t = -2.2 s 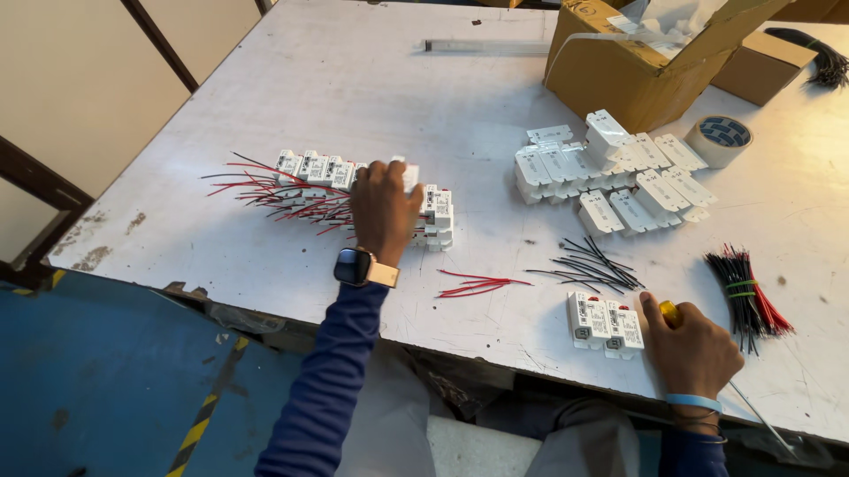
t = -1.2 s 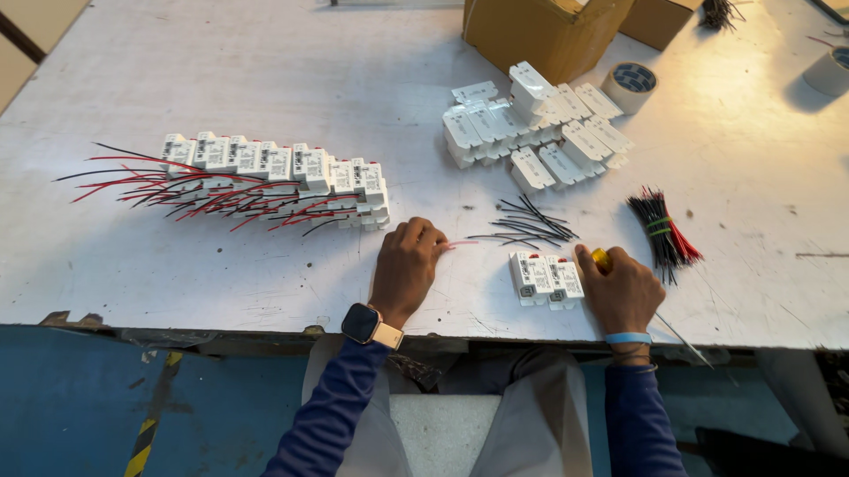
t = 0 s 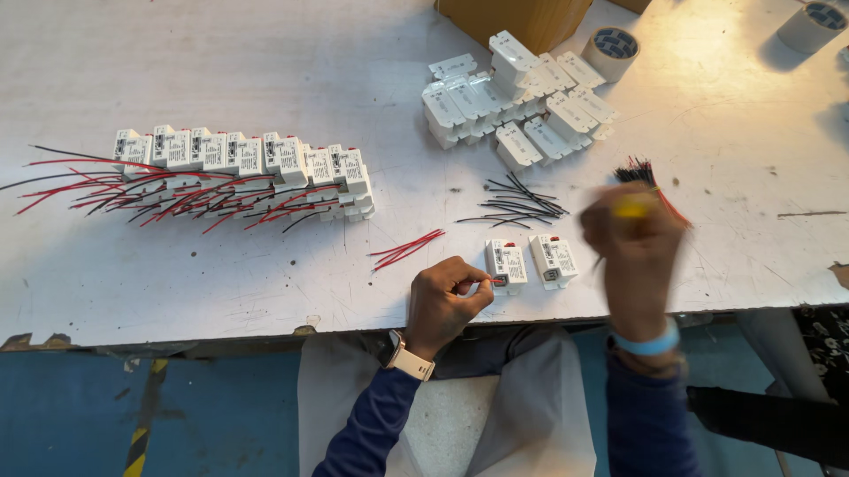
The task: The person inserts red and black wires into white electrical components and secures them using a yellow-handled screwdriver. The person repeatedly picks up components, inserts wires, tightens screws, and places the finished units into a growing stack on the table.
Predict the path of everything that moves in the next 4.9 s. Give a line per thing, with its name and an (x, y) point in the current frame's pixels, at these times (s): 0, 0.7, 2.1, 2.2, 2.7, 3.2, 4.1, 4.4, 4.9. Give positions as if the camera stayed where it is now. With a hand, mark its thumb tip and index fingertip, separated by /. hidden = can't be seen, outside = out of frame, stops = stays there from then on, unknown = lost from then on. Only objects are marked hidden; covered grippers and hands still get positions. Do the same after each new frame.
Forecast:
yellow-handled screwdriver: (621, 225) (556, 246) (552, 249) (559, 242) (583, 224) (549, 245) (570, 247) stops
short black wire: hidden hidden hidden hidden (513, 219) (473, 216) (486, 284) stops
left hand: (485, 284)/(482, 282) (483, 281)/(480, 280) (490, 282)/(487, 280) (491, 280)/(487, 279) (488, 279)/(481, 264) (477, 222)/(476, 207) (493, 283)/(487, 283) stops
right hand: (597, 202)/(589, 227) (623, 186)/(587, 244) (610, 194)/(581, 252) (638, 181)/(596, 243) (517, 227)/(523, 219) (495, 250)/(500, 238) (649, 179)/(601, 240) (643, 175)/(599, 237) (642, 180)/(595, 240)

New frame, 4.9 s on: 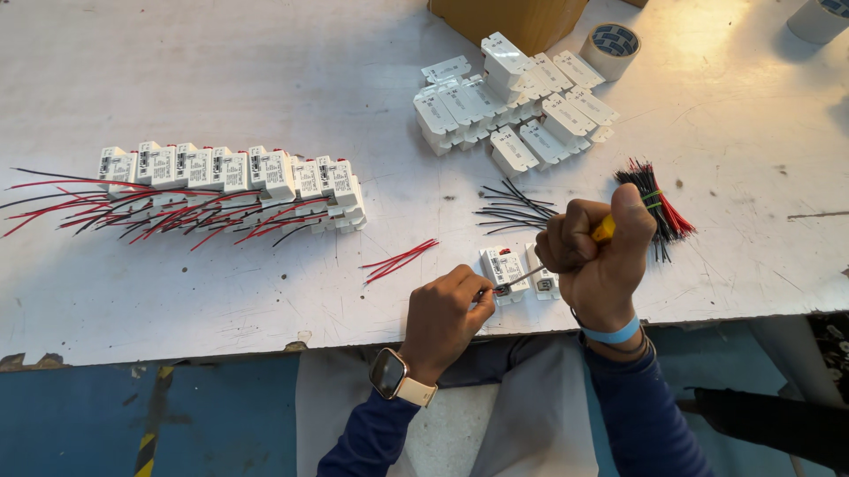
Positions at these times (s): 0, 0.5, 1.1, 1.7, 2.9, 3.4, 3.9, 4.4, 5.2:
yellow-handled screwdriver: (564, 254) (616, 257) (569, 341) (619, 266) (614, 272) (550, 301) (609, 265) (526, 256) (517, 251)
white electrical component: (504, 273) (504, 273) (502, 279) (464, 228) (306, 169) stops
white electrical component: (543, 272) (543, 272) (543, 272) (543, 272) (543, 272) (491, 268) (487, 273) stops
short red wire: hidden hidden hidden hidden (420, 252) (424, 251) (449, 277) stops
left hand: (490, 293)/(485, 292) (488, 295)/(490, 289) (475, 307)/(475, 298) (476, 261)/(475, 208) (425, 252)/(413, 251) (429, 251)/(417, 247) (455, 274)/(451, 273) (452, 283)/(445, 282) (452, 283)/(446, 282)
right hand: (640, 191)/(593, 252) (653, 212)/(615, 272) (534, 316)/(512, 284) (601, 248)/(598, 243) (585, 247)/(583, 250) (498, 273)/(511, 281) (668, 218)/(613, 269) (594, 195)/(558, 255) (576, 196)/(550, 254)

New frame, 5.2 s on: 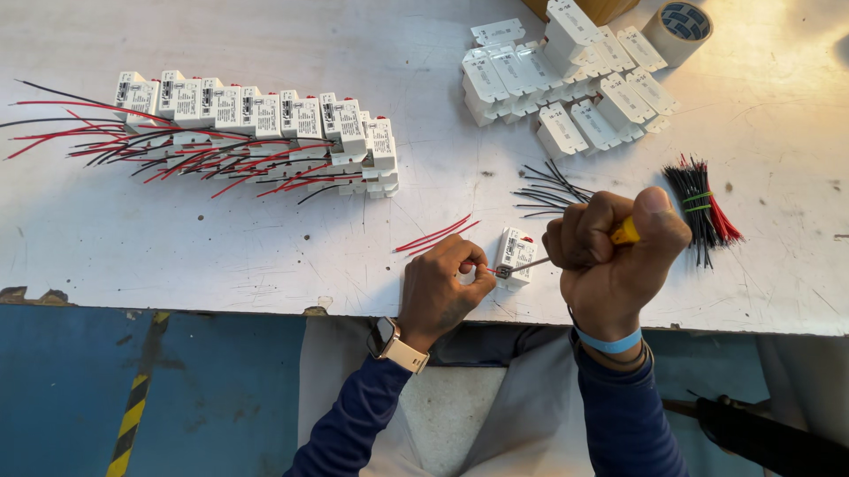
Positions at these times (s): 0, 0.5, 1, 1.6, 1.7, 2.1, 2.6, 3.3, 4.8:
yellow-handled screwdriver: (577, 249) (566, 252) (646, 220) (637, 259) (630, 294) (689, 281) (614, 274) (599, 259) (639, 299)
short red wire: (479, 269) (483, 271) (489, 284) (495, 285) (495, 285) (495, 285) (495, 285) (495, 285) (439, 277)
short black wire: hidden hidden hidden (560, 223) (548, 229) (514, 252) (488, 281) (489, 278) (443, 253)
left hand: (484, 269)/(478, 268) (491, 271)/(487, 267) (508, 280)/(492, 281) (516, 269)/(507, 257) (529, 262)/(520, 239) (500, 265)/(510, 254) (491, 284)/(485, 280) (492, 281)/(486, 277) (531, 286)/(535, 240)
right hand: (665, 198)/(611, 257) (632, 201)/(592, 260) (588, 197)/(595, 195) (584, 227)/(584, 214) (573, 245)/(574, 234) (794, 265)/(689, 295) (734, 219)/(649, 276) (704, 208)/(632, 267) (582, 221)/(597, 267)

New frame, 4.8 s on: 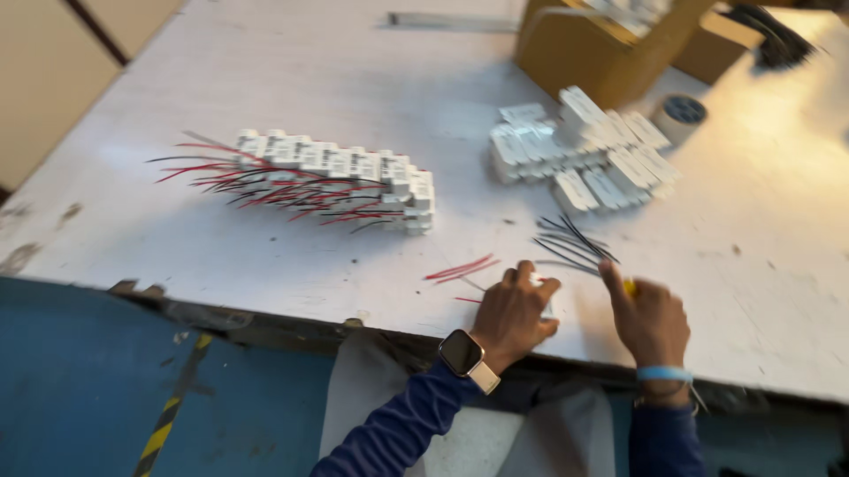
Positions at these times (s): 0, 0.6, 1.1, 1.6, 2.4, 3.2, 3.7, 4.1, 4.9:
yellow-handled screwdriver: (661, 338) (655, 351) (664, 354) (660, 356) (627, 344) (611, 338) (613, 339) (617, 337) (651, 282)
white electrical component: (541, 297) (417, 176) (435, 180) stops
white electrical component: (574, 192) (574, 192) (574, 192) (572, 186) (541, 282) (535, 295) stops
white electrical component: (606, 189) (606, 189) (606, 189) (605, 188) (556, 313) (561, 293) (568, 301) stops
short red wire: hidden hidden hidden hidden hidden hidden hidden (483, 270) (508, 299)
left hand: (555, 318)/(559, 277) (432, 195)/(426, 161) (568, 224)/(571, 193) (601, 203)/(598, 184) (526, 296)/(542, 292) (532, 287)/(511, 263) (521, 294)/(525, 273) (490, 272)/(487, 260) (512, 299)/(508, 299)
right hand: (603, 263)/(620, 307) (588, 289)/(611, 315) (591, 293)/(614, 319) (593, 293)/(614, 325) (583, 294)/(591, 291) (549, 283)/(562, 265) (562, 287)/(572, 278) (540, 296)/(569, 276) (755, 232)/(677, 283)

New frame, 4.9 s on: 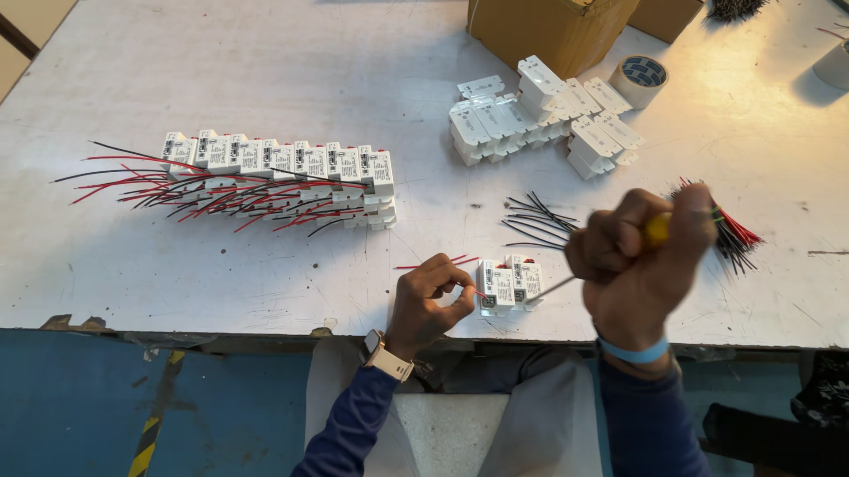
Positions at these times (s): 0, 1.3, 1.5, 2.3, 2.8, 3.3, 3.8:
yellow-handled screwdriver: (604, 261) (528, 266) (598, 262) (610, 300) (592, 311) (603, 275) (542, 266)
short black wire: hidden hidden hidden (535, 242) (499, 259) (466, 289) (469, 294)
left hand: (470, 287)/(467, 287) (480, 300)/(475, 298) (479, 293)/(475, 290) (477, 286)/(479, 279) (490, 270)/(479, 244) (468, 289)/(471, 279) (464, 298)/(463, 293)
right hand: (703, 201)/(630, 258) (581, 214)/(548, 260) (622, 209)/(590, 245) (567, 274)/(566, 258) (529, 276)/(539, 258) (720, 238)/(626, 288) (610, 209)/(573, 263)

